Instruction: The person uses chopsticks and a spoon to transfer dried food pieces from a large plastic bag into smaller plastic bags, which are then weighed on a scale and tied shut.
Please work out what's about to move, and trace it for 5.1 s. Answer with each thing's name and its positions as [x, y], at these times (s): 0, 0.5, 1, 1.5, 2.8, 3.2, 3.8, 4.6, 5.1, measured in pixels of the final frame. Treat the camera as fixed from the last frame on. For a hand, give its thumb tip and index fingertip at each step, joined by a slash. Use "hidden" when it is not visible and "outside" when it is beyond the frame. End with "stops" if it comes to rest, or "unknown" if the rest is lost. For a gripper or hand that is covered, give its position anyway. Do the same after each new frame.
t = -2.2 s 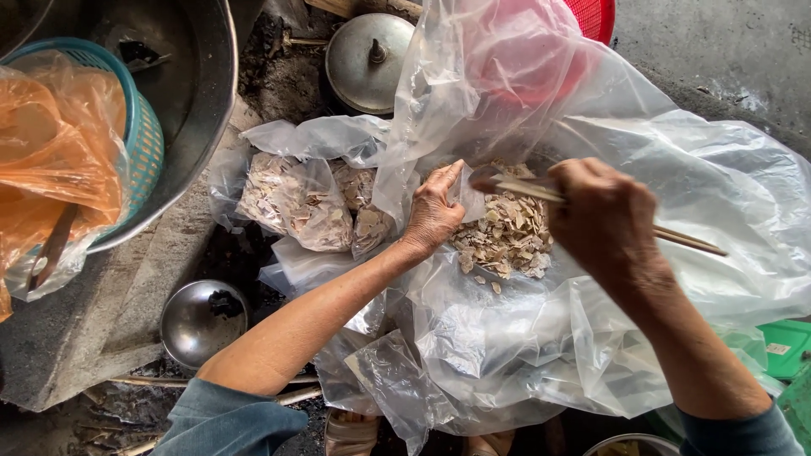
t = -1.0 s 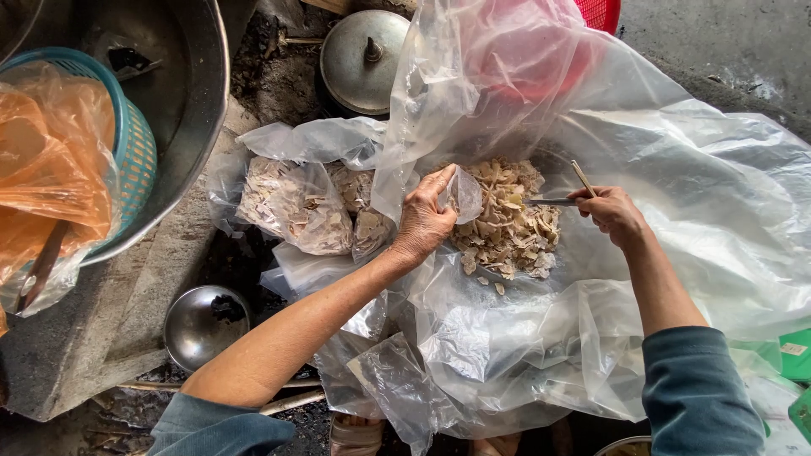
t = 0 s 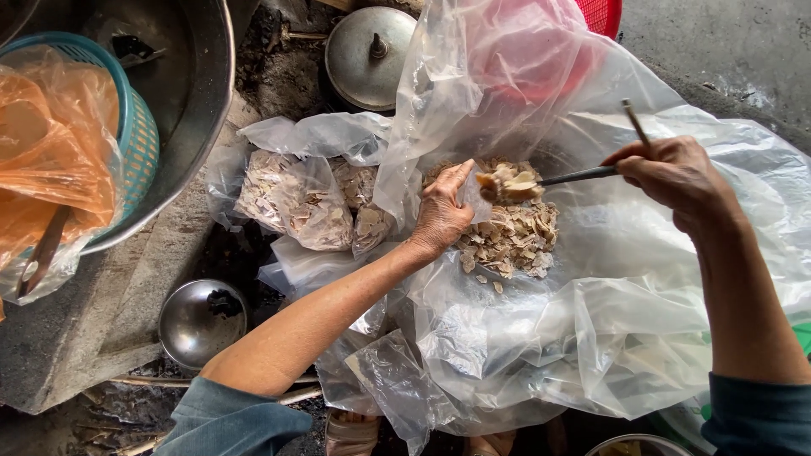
metal spoon: [564, 179] [507, 185] [574, 187] [539, 192] [515, 162] [576, 201] [527, 221] [525, 228] [537, 223]
pair of wooden chopsticks: [649, 149] [615, 207] [620, 187] [581, 188] [605, 206] [648, 234] [574, 217] [569, 223] [592, 241]
fuller small clear bag of dried slices: [469, 198] [468, 200] [464, 196] [463, 195] [450, 182] [449, 181] [470, 182] [472, 184] [465, 187]
left hand: [461, 204]/[472, 158] [459, 199]/[467, 155] [450, 201]/[458, 158] [451, 207]/[461, 160] [447, 174]/[439, 131] [439, 176]/[439, 134] [459, 189]/[460, 143] [461, 194]/[466, 153] [450, 190]/[457, 155]
right hand: [620, 167]/[604, 167] [554, 169]/[556, 186] [622, 201]/[604, 186] [565, 195]/[561, 189] [555, 167]/[547, 167] [625, 210]/[604, 197] [561, 221]/[555, 219] [551, 229]/[547, 223] [562, 225]/[560, 222]

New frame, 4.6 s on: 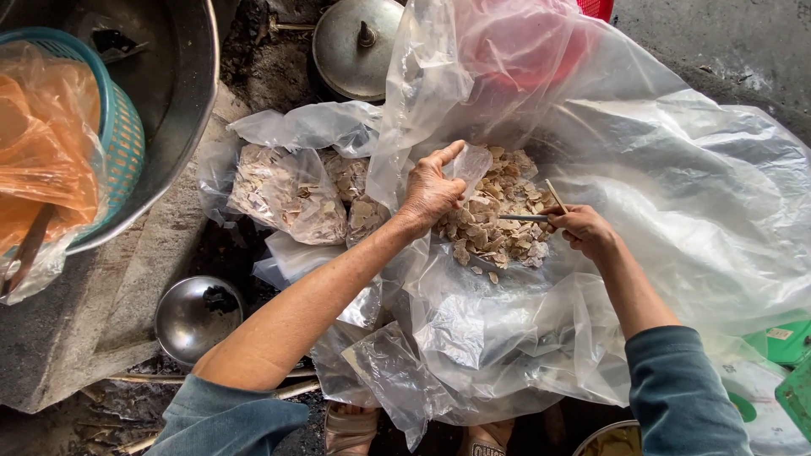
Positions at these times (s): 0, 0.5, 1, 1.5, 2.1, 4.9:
metal spoon: [522, 218] [533, 212] [580, 161] [512, 159] [528, 226] [528, 226]
pair of wooden chopsticks: [566, 212] [589, 229] [676, 191] [610, 205] [585, 224] hidden
fuller small clear bag of dried slices: [466, 174] [460, 178] [467, 177] [465, 176] [461, 169] outside
left hand: [455, 184]/[459, 143] [444, 181]/[451, 145] [455, 186]/[463, 142] [455, 180]/[458, 139] [449, 165]/[457, 124] unknown
right hand: [548, 218]/[544, 213] [559, 214]/[557, 211] [631, 163]/[617, 158] [564, 178]/[552, 167] [558, 235]/[565, 223] [722, 394]/[725, 375]

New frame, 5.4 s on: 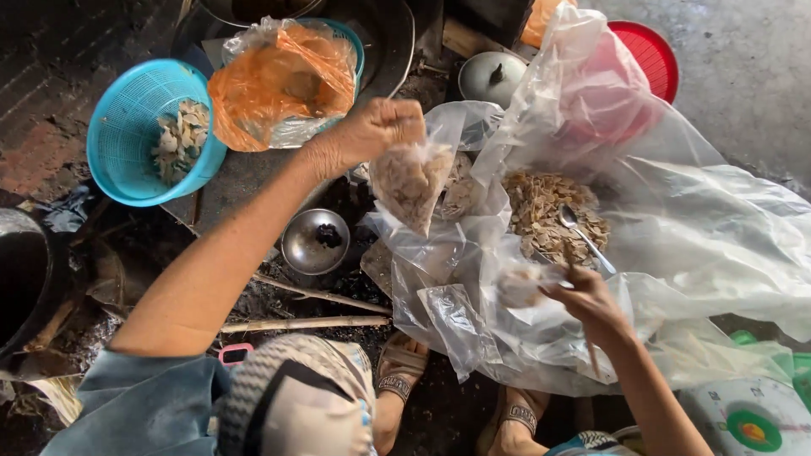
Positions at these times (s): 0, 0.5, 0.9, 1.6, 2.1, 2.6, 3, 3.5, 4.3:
metal spoon: [585, 238] [585, 238] [579, 240] [619, 219] [616, 215] [578, 201] [626, 208] [594, 226] [598, 212]
pair of wooden chopsticks: [585, 329] [519, 276] [641, 289] [664, 274] [656, 263] [620, 243] [657, 226] [626, 238] [663, 234]
fuller small clear bag of dried slices: [412, 177] [433, 224] [436, 233] [437, 219] [441, 214] [439, 217] [444, 210] [442, 216] [439, 218]
less full small clear bag of dried slices: [526, 284] [473, 261] stops
left hand: [424, 124]/[426, 135] [462, 201]/[457, 204] [478, 218]/[476, 217] [463, 226]/[488, 220] [470, 229]/[490, 217] [468, 233]/[481, 220] [470, 225]/[485, 213] [465, 227]/[487, 209] [471, 232]/[477, 229]
right hand: [545, 289]/[547, 287] [506, 292]/[497, 277] [607, 265]/[606, 261] [642, 239]/[640, 243] [639, 233]/[630, 235] [600, 219]/[593, 218] [649, 231]/[642, 223] [621, 250]/[610, 237] [637, 224]/[625, 219]

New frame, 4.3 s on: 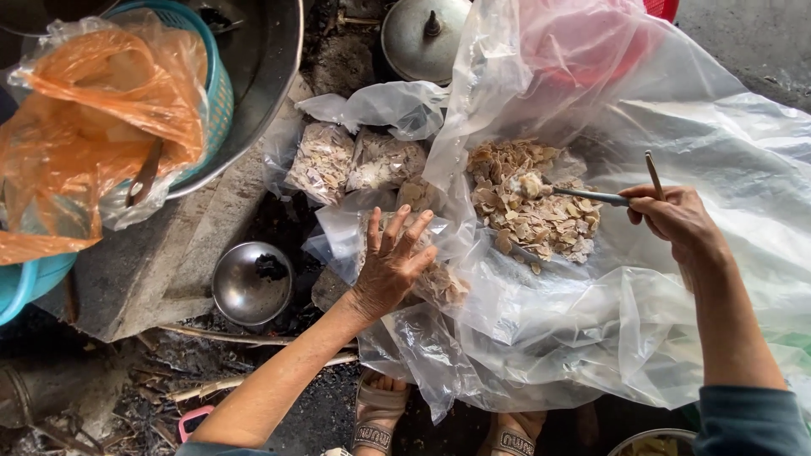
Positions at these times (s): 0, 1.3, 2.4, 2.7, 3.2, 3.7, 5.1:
metal spoon: [583, 194] [500, 222] [595, 235] [633, 222] [630, 255] [595, 228] [493, 240]
pair of wooden chopsticks: [667, 215] [610, 280] [672, 237] [715, 249] [689, 246] [638, 230] [555, 230]
fuller small clear bag of dried slices: [387, 243] [388, 245] [402, 242] [400, 241] [401, 243] [404, 243] [397, 241]
left hand: [429, 251]/[434, 249] [405, 233]/[415, 238] [411, 241]/[423, 238] [406, 243]/[420, 242] [410, 243]/[422, 243] [410, 247]/[427, 247] [428, 255]/[424, 256]
right hand: [633, 205]/[618, 198] [563, 241]/[547, 229] [636, 218]/[634, 226] [684, 226]/[673, 228] [685, 267]/[668, 254] [625, 240]/[614, 231] [537, 242]/[521, 236]

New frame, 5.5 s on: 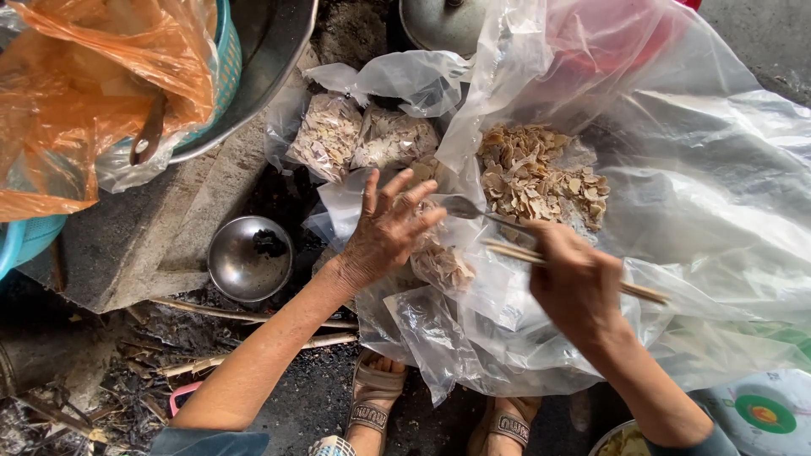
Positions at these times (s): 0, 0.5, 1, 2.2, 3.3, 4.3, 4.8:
metal spoon: [494, 217] [579, 218] [590, 244] stops
pair of wooden chopsticks: [574, 271] [627, 240] [507, 284] outside outside outside outside
fuller small clear bag of dried slices: [403, 218] [397, 216] [396, 226] [703, 426] outside outside outside
less full small clear bag of dried slices: [442, 266] [442, 266] [442, 266] outside outside outside outside
left hand: [419, 220]/[436, 209] [445, 233]/[447, 187] [403, 200]/[398, 201] [799, 347]/[783, 369] outside outside outside
right hand: [545, 250]/[528, 231] [611, 244]/[610, 240] [471, 295]/[490, 281] outside outside outside outside

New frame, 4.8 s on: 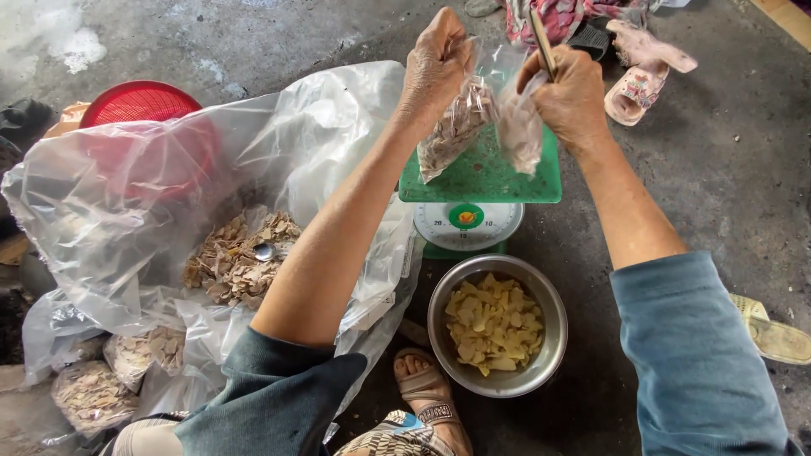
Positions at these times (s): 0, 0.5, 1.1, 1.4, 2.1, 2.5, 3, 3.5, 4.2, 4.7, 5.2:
pair of wooden chopsticks: [547, 53] [564, 118] [554, 71] [531, 77] [544, 106] [537, 116] [575, 163] [655, 211] [647, 419] [623, 410] [619, 386]
fuller small clear bag of dried slices: [456, 124] [460, 126] [451, 112] [449, 127] [482, 111] [488, 106] [493, 106] [467, 131] stops
less full small clear bag of dried slices: [520, 124] [509, 120] [517, 119] [510, 123] [522, 118] [523, 107] [538, 110] [530, 132] stops
left hand: [462, 45]/[459, 52] [475, 51]/[471, 52] [426, 57]/[425, 63] [452, 52]/[452, 59] [508, 115]/[487, 41] [498, 124]/[487, 61] [516, 131]/[485, 59] [484, 133]/[433, 60] [349, 242]/[302, 177] [338, 248]/[301, 190] [340, 221]/[307, 170]
right hand: [549, 95]/[525, 90] [534, 103]/[531, 76] [541, 96]/[532, 96] [532, 94]/[521, 74] [507, 137]/[524, 82] [518, 133]/[529, 87] [520, 143]/[565, 84] [609, 178]/[645, 147] [636, 362]/[614, 360] [622, 357]/[595, 356] [640, 349]/[599, 353]

